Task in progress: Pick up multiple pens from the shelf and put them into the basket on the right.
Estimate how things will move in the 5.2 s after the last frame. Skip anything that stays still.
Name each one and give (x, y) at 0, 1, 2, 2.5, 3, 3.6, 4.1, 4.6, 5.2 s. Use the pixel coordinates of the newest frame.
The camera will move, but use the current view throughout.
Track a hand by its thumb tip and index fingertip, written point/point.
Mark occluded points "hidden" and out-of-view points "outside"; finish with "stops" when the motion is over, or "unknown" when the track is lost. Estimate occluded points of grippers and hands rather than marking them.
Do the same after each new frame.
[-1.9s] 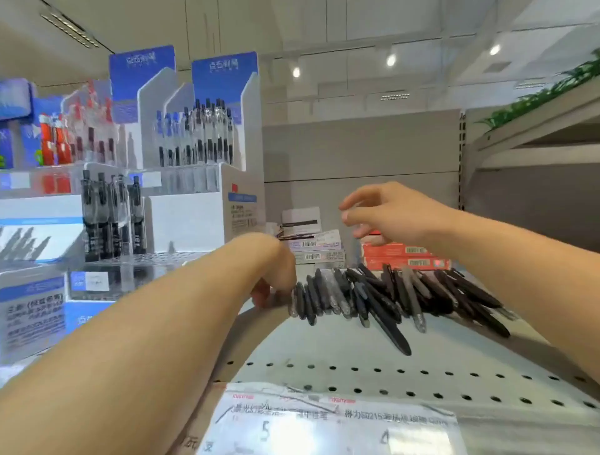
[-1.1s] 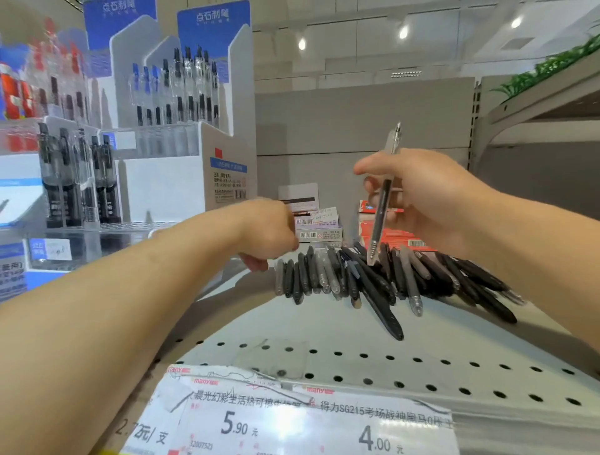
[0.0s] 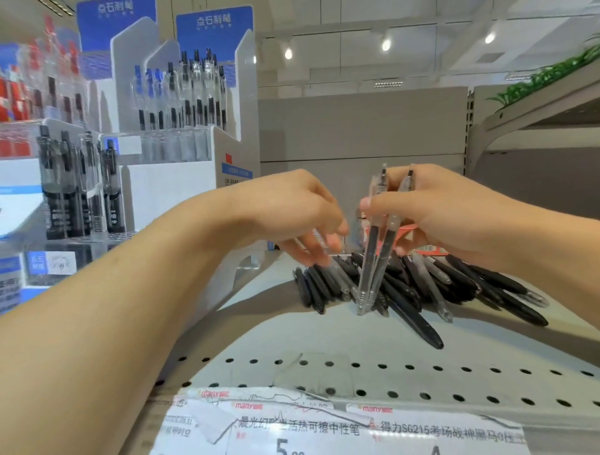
left hand: (332, 225)/(341, 233) (364, 240)/(355, 233) (332, 228)/(329, 201) (341, 235)/(345, 246) (289, 289)/(292, 274) (363, 232)/(371, 219) (326, 251)/(326, 252) (313, 246)/(307, 248) (367, 246)/(366, 242)
right hand: (354, 204)/(366, 212) (352, 202)/(355, 217) (357, 206)/(360, 209) (357, 207)/(357, 211) (350, 217)/(354, 215) (349, 213)/(339, 224) (354, 222)/(354, 224) (356, 224)/(358, 214) (352, 214)/(345, 212)

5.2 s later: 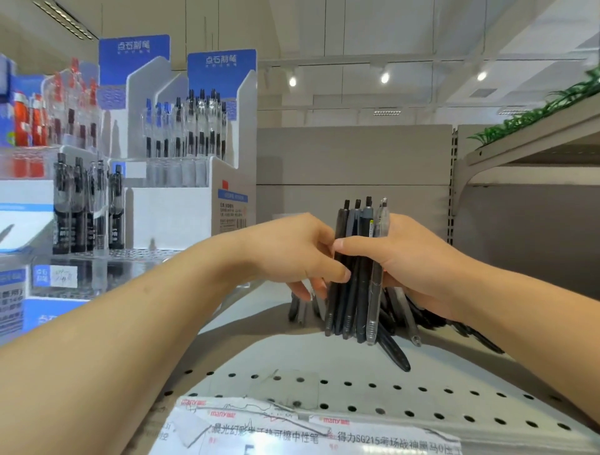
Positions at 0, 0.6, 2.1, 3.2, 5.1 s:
bunch of black and clear pens: (359, 270) (362, 270) (363, 269) (354, 270) outside
left hand: (347, 271)/(347, 267) (301, 283)/(303, 280) (310, 257)/(299, 267) (332, 278)/(333, 274) outside
right hand: (332, 241)/(326, 239) (330, 249)/(332, 245) (334, 247)/(331, 246) (324, 250)/(320, 246) outside

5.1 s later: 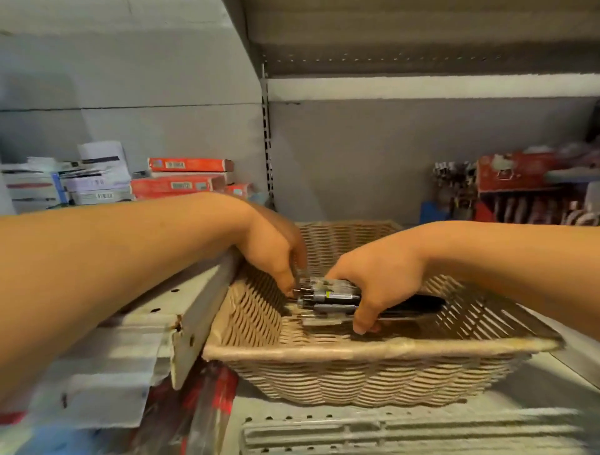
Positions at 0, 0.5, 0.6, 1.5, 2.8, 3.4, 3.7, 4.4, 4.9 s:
bunch of black and clear pens: (361, 302) (354, 311) (353, 313) (341, 330) hidden hidden hidden hidden hidden
bunch of black and clear pens: hidden hidden hidden hidden hidden outside (4, 180) (15, 197) (21, 191)
left hand: (290, 291)/(295, 276) (307, 279)/(316, 255) (309, 276)/(316, 254) (318, 305)/(329, 282) (12, 187)/(17, 186) (6, 177)/(9, 187) outside/(3, 152) outside/(4, 211) outside/(7, 173)

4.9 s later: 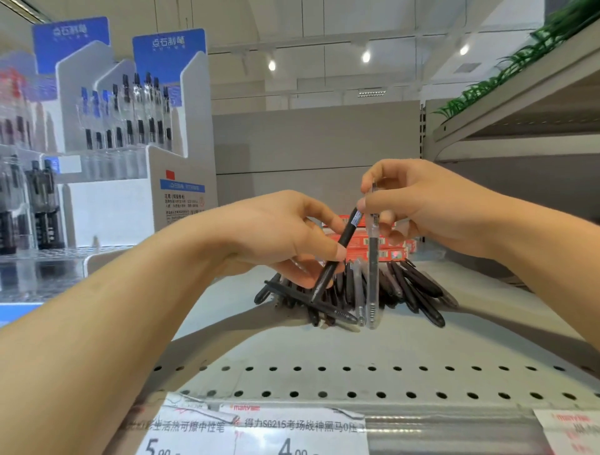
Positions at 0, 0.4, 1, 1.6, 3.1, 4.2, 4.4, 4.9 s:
bunch of black and clear pens: (373, 253) (366, 251) (372, 250) (377, 252) (377, 256) (372, 250) (367, 247) (358, 252)
left hand: (342, 254)/(346, 236) (354, 261)/(346, 240) (333, 267)/(319, 268) (269, 310)/(257, 304) (259, 263)/(254, 266) (294, 244)/(295, 248) (274, 276)/(269, 281) (260, 267)/(250, 271)
right hand: (352, 208)/(360, 196) (351, 204)/(357, 173) (351, 204)/(354, 208) (335, 211)/(354, 225) (333, 236)/(335, 221) (330, 236)/(332, 220) (320, 208)/(334, 199) (312, 216)/(325, 216)

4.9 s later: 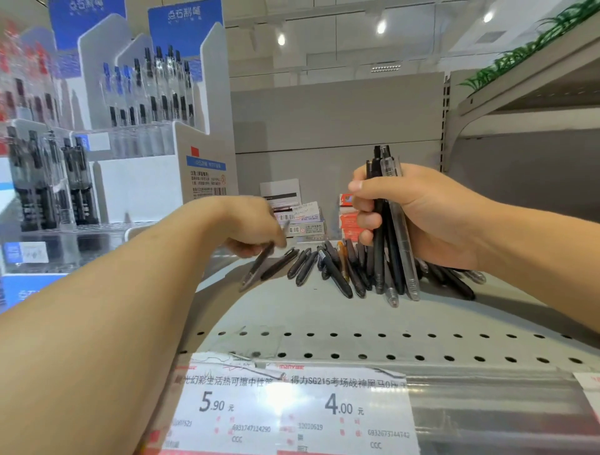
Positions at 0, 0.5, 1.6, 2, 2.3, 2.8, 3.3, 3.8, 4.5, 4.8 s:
bunch of black and clear pens: (389, 225) (366, 224) (365, 220) (360, 224) (355, 224) (356, 222) (360, 220) (358, 225) (369, 214) (376, 218)
left hand: (284, 243)/(273, 248) (354, 191)/(334, 202) (339, 212)/(333, 210) (338, 216)/(339, 231) (300, 244)/(293, 253) (321, 190)/(326, 192) (345, 216)/(359, 217) (320, 211)/(318, 226) (339, 207)/(348, 201) (369, 232)/(371, 225)
right hand: (341, 191)/(356, 190) (336, 205)/(353, 195) (338, 204)/(335, 191) (333, 209)/(339, 214) (332, 210)/(334, 189) (332, 215)/(329, 184) (336, 204)/(328, 192) (337, 206)/(340, 201) (343, 196)/(349, 188) (355, 197)/(349, 198)

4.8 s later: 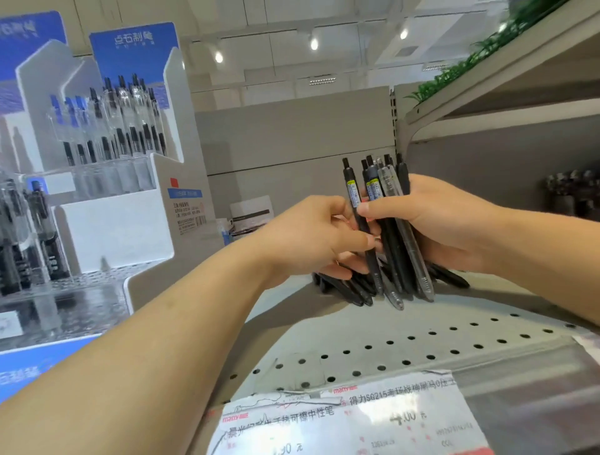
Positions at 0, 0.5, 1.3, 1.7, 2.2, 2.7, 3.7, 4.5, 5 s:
bunch of black and clear pens: (391, 230) (483, 202) outside outside outside outside hidden hidden hidden
black retractable pen: hidden hidden hidden hidden hidden hidden (319, 261) (399, 214) (399, 224)
clear gel pen: hidden hidden hidden hidden hidden hidden (384, 281) (378, 295) (364, 233)
left hand: (370, 241)/(367, 234) (425, 232)/(415, 246) outside/(573, 275) (596, 273)/(579, 287) (554, 220)/(534, 228) (333, 238)/(315, 248) (325, 212)/(329, 204) (394, 267)/(385, 241) (369, 213)/(360, 181)
right hand: (353, 211)/(351, 213) (419, 203)/(412, 207) outside/(578, 266) outside/(583, 303) (583, 260)/(528, 248) (429, 229)/(420, 228) (343, 226)/(331, 212) (384, 189)/(368, 162) (382, 190)/(369, 170)

